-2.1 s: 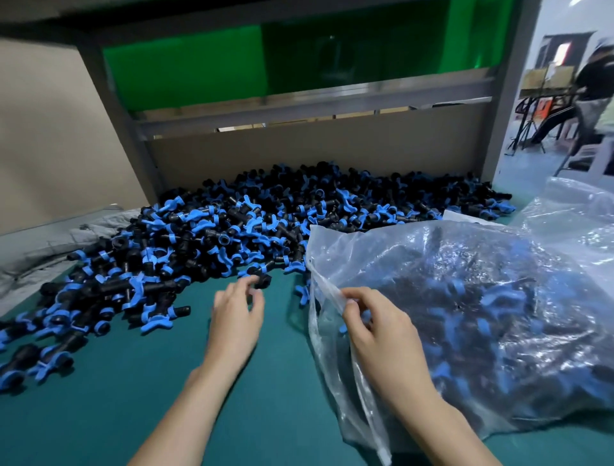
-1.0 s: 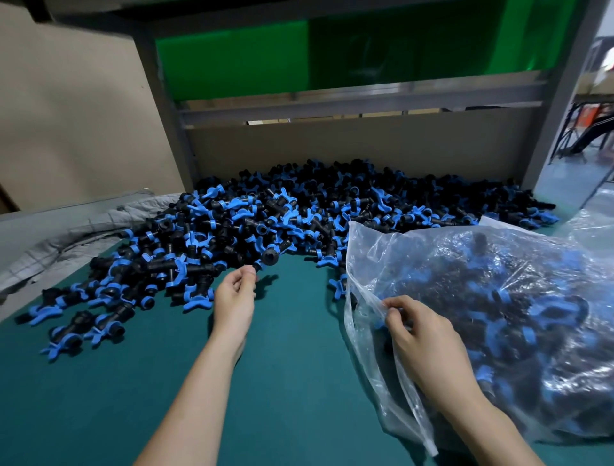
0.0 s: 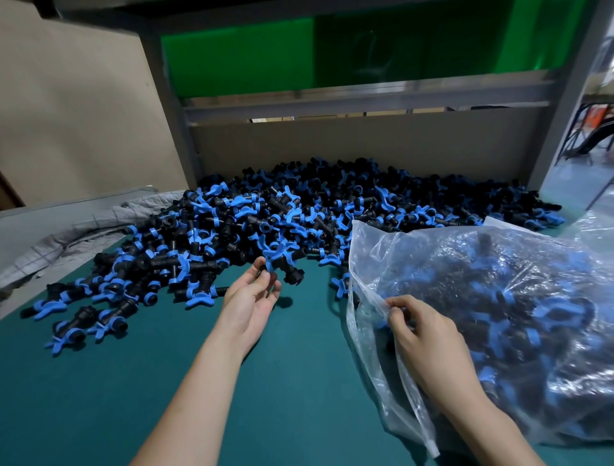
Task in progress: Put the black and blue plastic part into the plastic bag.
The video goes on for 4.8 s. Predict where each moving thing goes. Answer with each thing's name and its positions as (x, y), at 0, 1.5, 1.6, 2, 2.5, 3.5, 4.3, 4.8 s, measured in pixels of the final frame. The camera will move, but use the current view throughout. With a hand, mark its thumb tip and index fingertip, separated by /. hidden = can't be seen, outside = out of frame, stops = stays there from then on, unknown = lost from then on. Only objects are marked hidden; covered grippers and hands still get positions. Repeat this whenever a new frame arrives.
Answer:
clear plastic zip bag: (487, 330) (550, 333) (539, 334) (503, 332) (492, 330) (481, 328) stops
black and blue plastic part: (201, 293) (201, 293) (201, 293) (209, 284) (296, 261) (298, 271) (272, 266) (232, 272)
right hand: (396, 310)/(383, 308) (409, 284)/(397, 267) (402, 286)/(391, 270) (399, 302)/(378, 281) (409, 312)/(385, 310) (406, 303)/(389, 298) stops

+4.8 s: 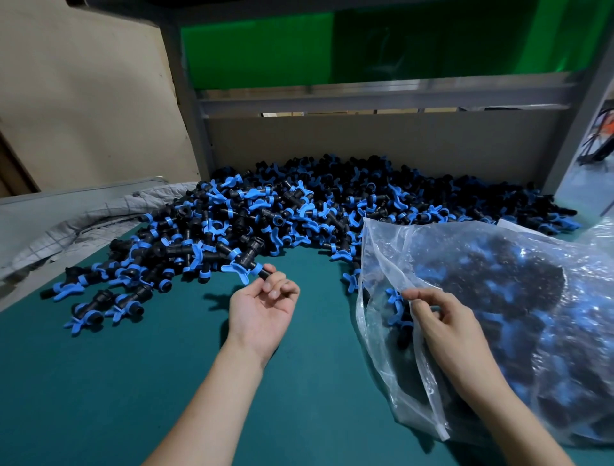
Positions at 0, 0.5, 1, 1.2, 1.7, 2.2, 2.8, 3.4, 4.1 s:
clear plastic zip bag: (494, 327) (506, 328) (532, 332) (533, 328) (509, 329) (497, 329) (505, 333) (495, 330) (490, 331)
black and blue plastic part: (247, 262) (360, 274) hidden hidden hidden hidden hidden hidden hidden
black and blue plastic part: hidden hidden hidden hidden hidden (229, 257) (301, 252) (302, 256) (310, 261)
left hand: (272, 281)/(271, 269) (323, 288)/(330, 277) unknown
right hand: (418, 302)/(402, 295) (422, 287)/(409, 280) (412, 284)/(418, 255) (411, 285)/(413, 258) (403, 305)/(394, 293) (404, 310)/(390, 295) (404, 314)/(391, 297) stops

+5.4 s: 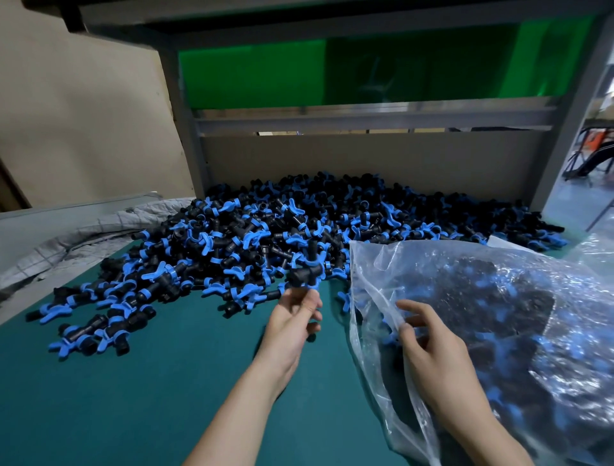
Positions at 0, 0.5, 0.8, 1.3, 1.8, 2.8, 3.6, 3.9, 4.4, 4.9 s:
clear plastic zip bag: (489, 348) (504, 353) (509, 344) (505, 349) (500, 350) (484, 350) (482, 350) (483, 349) (487, 350) (501, 353)
black and blue plastic part: (307, 270) (367, 307) hidden hidden hidden hidden hidden hidden hidden hidden
black and blue plastic part: hidden (300, 289) (300, 289) (300, 289) (303, 294) (292, 269) (257, 269) (306, 272) (345, 304) (382, 328)
left hand: (317, 292)/(315, 299) (383, 314)/(371, 311) unknown
right hand: (402, 325)/(393, 308) (392, 315)/(381, 293) (415, 316)/(400, 287) (398, 325)/(382, 311) (405, 329)/(388, 315) (405, 330)/(387, 317) (404, 332)/(387, 319) (404, 331)/(387, 319) (408, 325)/(392, 312) (403, 326)/(390, 297)

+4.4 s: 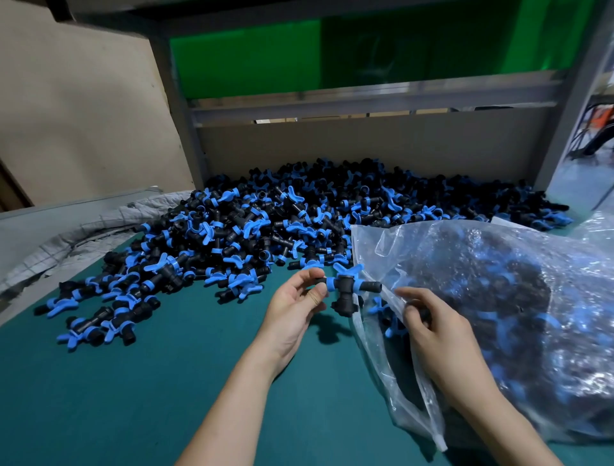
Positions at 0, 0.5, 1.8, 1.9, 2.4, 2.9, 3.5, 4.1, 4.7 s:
clear plastic zip bag: (489, 329) (502, 329) (495, 328) (496, 327) (499, 329) (499, 327) (495, 327) (495, 328) (502, 327)
black and blue plastic part: (345, 286) (383, 309) hidden hidden hidden hidden hidden hidden hidden
black and blue plastic part: (307, 264) (307, 264) (307, 264) (307, 264) (313, 268) (294, 267) (293, 269) (241, 272) (389, 290)
left hand: (326, 287)/(325, 276) (408, 307)/(400, 297) (299, 276)/(293, 251) (300, 271)/(294, 251) (302, 275)/(301, 271) (265, 261)/(278, 277) (264, 258)/(280, 279) (257, 270)/(267, 266) (357, 289)/(367, 287)
right hand: (410, 306)/(394, 294) (404, 306)/(391, 279) (403, 306)/(391, 298) (404, 306)/(392, 298) (405, 307)/(391, 298) (406, 306)/(392, 299) (406, 308)/(391, 299) (405, 306)/(392, 298) (427, 284)/(416, 270)

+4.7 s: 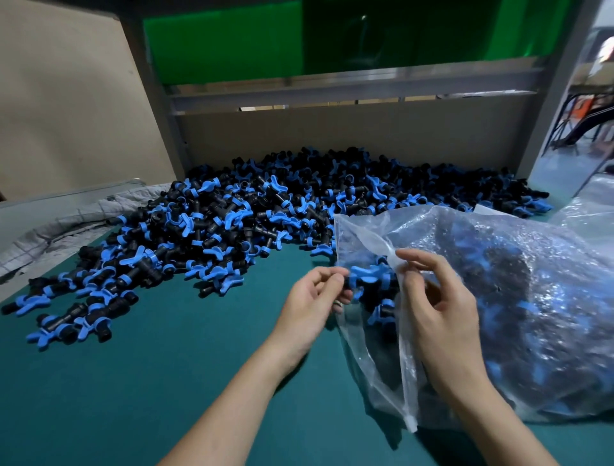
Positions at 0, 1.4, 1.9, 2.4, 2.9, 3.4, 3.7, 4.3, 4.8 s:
clear plastic zip bag: (480, 312) (471, 313) (468, 312) (465, 312) (465, 312) (470, 312) (477, 312) (471, 314) (472, 313)
black and blue plastic part: hidden (260, 249) (274, 256) (238, 252) (246, 254) (324, 256) (384, 272) hidden hidden
black and blue plastic part: (221, 283) (221, 283) (221, 283) (221, 283) (221, 283) (221, 283) (221, 283) (225, 278) (267, 249)
left hand: (339, 278)/(348, 276) (248, 249)/(257, 252) (254, 254)/(266, 260) (242, 264)/(253, 270) (239, 265)/(252, 268) (304, 262)/(301, 263) (382, 289)/(380, 284) (222, 283)/(207, 262) (248, 254)/(253, 261)
right hand: (408, 272)/(396, 257) (407, 284)/(396, 266) (404, 288)/(396, 268) (399, 291)/(392, 270) (401, 289)/(393, 271) (410, 282)/(400, 264) (410, 276)/(405, 259) (397, 289)/(389, 273) (398, 289)/(390, 273)

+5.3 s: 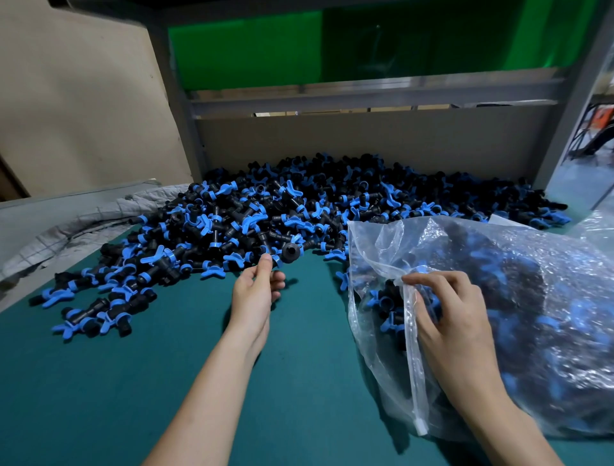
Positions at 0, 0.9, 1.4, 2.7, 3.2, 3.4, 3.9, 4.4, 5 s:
black and blue plastic part: (279, 251) (261, 256) (337, 276) hidden hidden hidden hidden hidden hidden
black and blue plastic part: (235, 259) (235, 259) (235, 259) (235, 259) (250, 252) (256, 254) (249, 260) (289, 250) (303, 259)
left hand: (266, 256)/(274, 268) (273, 251)/(282, 250) (309, 269)/(319, 270) (278, 263)/(253, 270) (257, 249)/(245, 247) (257, 251)/(253, 253) (242, 273)/(242, 273) (278, 263)/(284, 264) (291, 272)/(295, 263)

